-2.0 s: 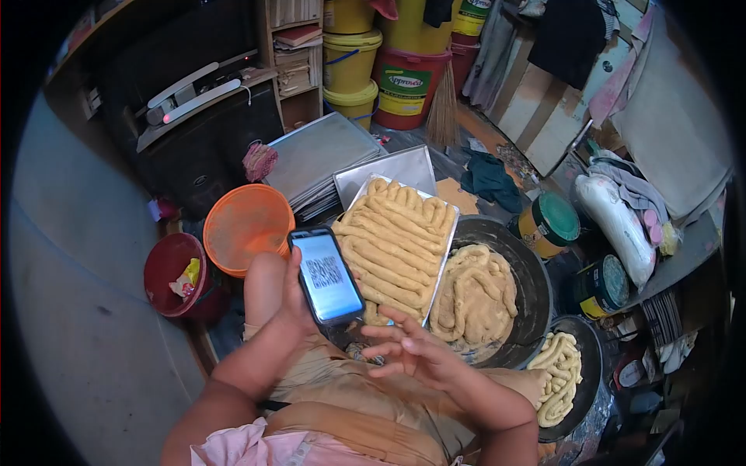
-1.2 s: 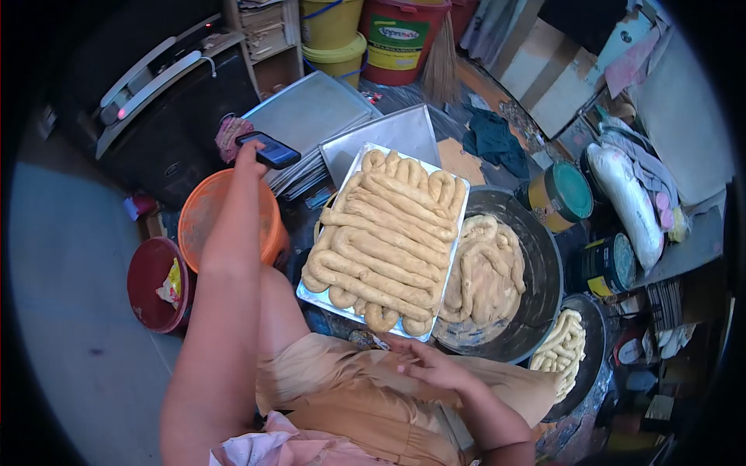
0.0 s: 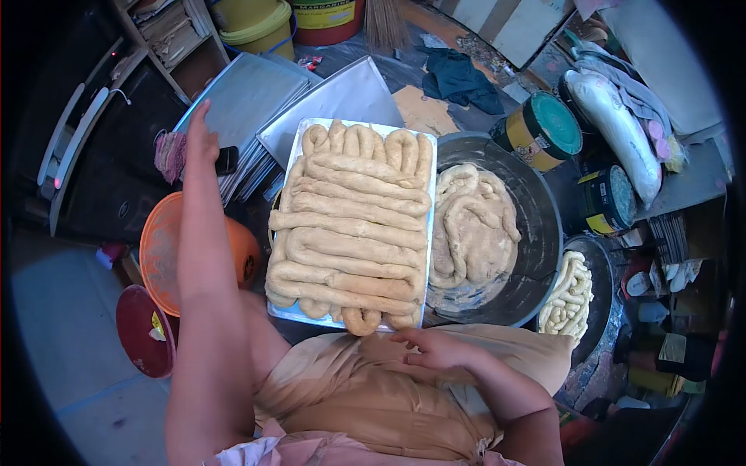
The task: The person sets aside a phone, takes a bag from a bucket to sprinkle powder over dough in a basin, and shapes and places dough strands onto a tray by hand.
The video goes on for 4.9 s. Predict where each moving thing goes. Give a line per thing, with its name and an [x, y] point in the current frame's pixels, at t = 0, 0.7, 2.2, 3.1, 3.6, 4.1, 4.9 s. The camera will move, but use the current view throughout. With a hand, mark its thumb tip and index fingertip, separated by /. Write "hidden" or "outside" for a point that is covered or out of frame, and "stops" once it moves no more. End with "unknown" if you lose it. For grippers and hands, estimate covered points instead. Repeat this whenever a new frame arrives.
yellow and clear powder bag: [156, 325] hidden [121, 346] [278, 390] [624, 258] [647, 324] [642, 335]
left hand: [205, 101]/[206, 104] [141, 295]/[136, 290] [109, 338]/[112, 330] [213, 408]/[244, 335] [491, 320]/[496, 335] [542, 384]/[535, 383] [567, 375]/[564, 366]
right hand: [403, 360]/[395, 338] [387, 380]/[377, 354] [199, 401]/[183, 386] [398, 362]/[330, 295] [633, 296]/[621, 261] [643, 336]/[643, 349] [639, 345]/[629, 357]

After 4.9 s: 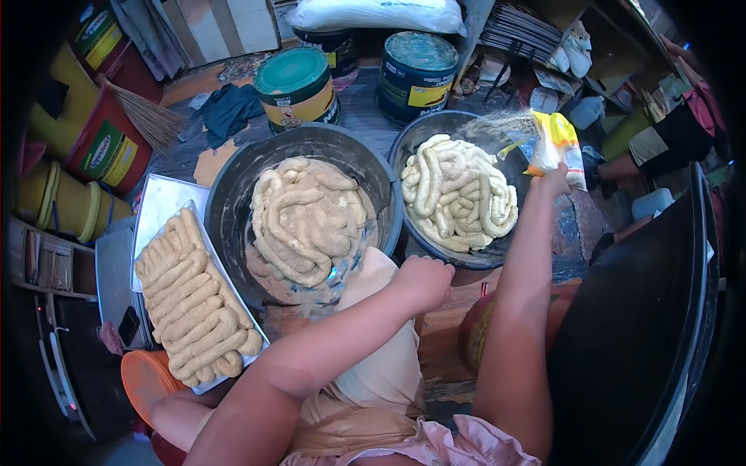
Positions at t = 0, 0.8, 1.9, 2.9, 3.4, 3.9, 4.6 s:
yellow and clear powder bag: [556, 148] [530, 200] [560, 196] [495, 136] [543, 221] [543, 177] [307, 220]
left hand: [448, 289]/[440, 280] [449, 289]/[438, 278] [444, 288]/[435, 277] [443, 282]/[432, 273] [442, 285]/[431, 274] [436, 281]/[427, 271] [257, 283]/[200, 227]
right hand: [563, 162]/[568, 182] [539, 217]/[554, 222] [564, 206]/[578, 219] [514, 148]/[533, 151] [551, 233]/[561, 242] [551, 199]/[549, 191] [367, 195]/[343, 185]

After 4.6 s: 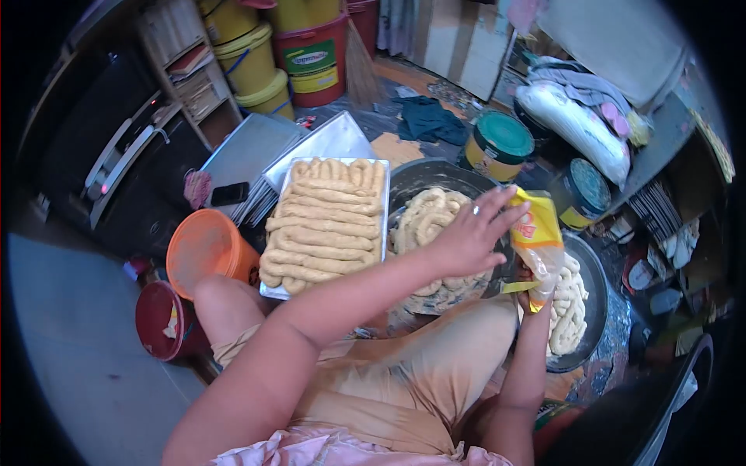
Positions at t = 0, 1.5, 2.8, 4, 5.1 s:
yellow and clear powder bag: [537, 245] [228, 179] stops
long dough strand: hidden hidden [444, 221] [446, 242] [430, 190]
left hand: [501, 255]/[524, 204] [238, 196]/[236, 182] [336, 268]/[345, 256] [359, 252]/[362, 259] [432, 206]/[431, 207]
right hand: [545, 256]/[533, 241] [389, 211]/[380, 208] [413, 237]/[423, 220] [458, 230]/[450, 224] [432, 180]/[433, 183]

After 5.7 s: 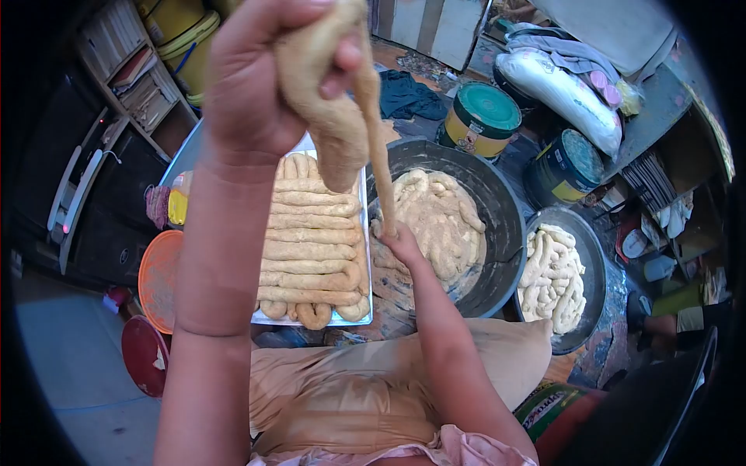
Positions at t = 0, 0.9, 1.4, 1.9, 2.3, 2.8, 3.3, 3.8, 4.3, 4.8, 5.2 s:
long dough strand: [364, 105] [379, 201] [382, 281] [383, 230] [385, 183] [345, 170] [367, 171] [323, 131] [343, 133] [317, 161] [315, 132]
left hand: outside/[355, 2] [354, 186]/[340, 124] [403, 286]/[405, 232] [402, 285]/[423, 249] [390, 209]/[400, 169] [226, 141]/[229, 134] [248, 180]/[248, 172] [308, 136]/[318, 126] [310, 113]/[315, 104] [267, 149]/[273, 136] [293, 171]/[301, 146]
right hand: [378, 235]/[382, 229] [460, 195]/[456, 189] [458, 255]/[474, 256] [431, 243]/[446, 233] [398, 232]/[380, 205] [443, 133]/[430, 138] [490, 144]/[482, 143] [328, 150]/[336, 136] [374, 213]/[374, 212] [406, 192]/[400, 191] [314, 106]/[316, 115]

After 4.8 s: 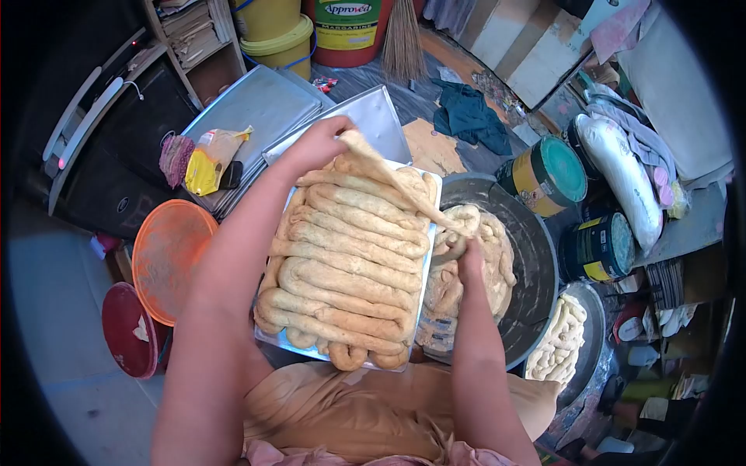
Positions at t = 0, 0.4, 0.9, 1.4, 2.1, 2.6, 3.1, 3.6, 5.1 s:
long dough strand: [390, 177] [424, 159] [288, 226] [313, 254] [315, 234] [316, 224] [312, 239] [313, 205] [313, 205]
left hand: [345, 151]/[356, 135] [371, 190]/[390, 163] [295, 186]/[307, 169] [325, 225]/[321, 189] [305, 341]/[306, 327] [295, 346]/[294, 335] [340, 343]/[342, 299] [341, 315]/[337, 267] [361, 317]/[365, 273]
right hand: [468, 238]/[461, 233] [466, 150]/[456, 156] [297, 321]/[297, 300] [298, 347]/[292, 321] [437, 273]/[435, 258] [349, 197]/[348, 177] [297, 206]/[314, 173] [488, 236]/[493, 225] [482, 279]/[485, 273]

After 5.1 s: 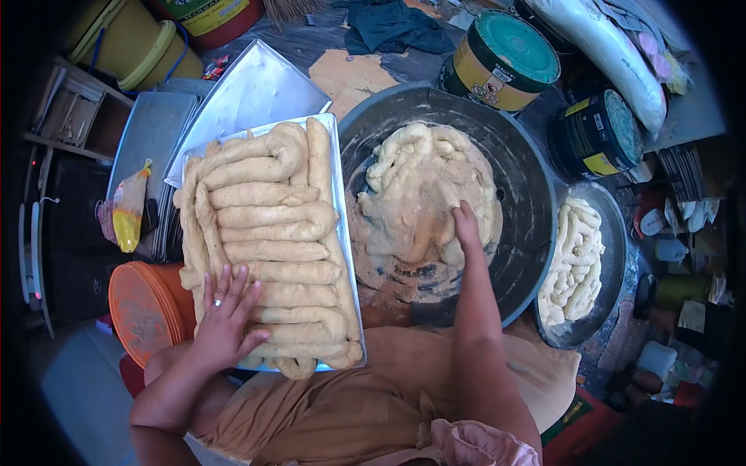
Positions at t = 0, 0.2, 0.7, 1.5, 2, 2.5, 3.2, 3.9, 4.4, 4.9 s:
short dough piece: hidden hidden [438, 209] [241, 296] [245, 272] stops
left hand: [270, 336]/[257, 284] [277, 347]/[267, 296] [252, 334]/[234, 281] [221, 318]/[221, 289] [257, 350]/[255, 310] [273, 369]/[269, 321] [273, 362]/[275, 313] [275, 364]/[276, 314] [276, 370]/[277, 320] [278, 370]/[279, 320]
right hand: [453, 211]/[457, 201] [424, 219]/[440, 203] [430, 219]/[440, 210] [238, 344]/[240, 312] [264, 304]/[258, 286] [407, 189]/[409, 174] [386, 208]/[385, 200] [380, 222]/[376, 209] [409, 149]/[413, 154] [395, 214]/[410, 209]

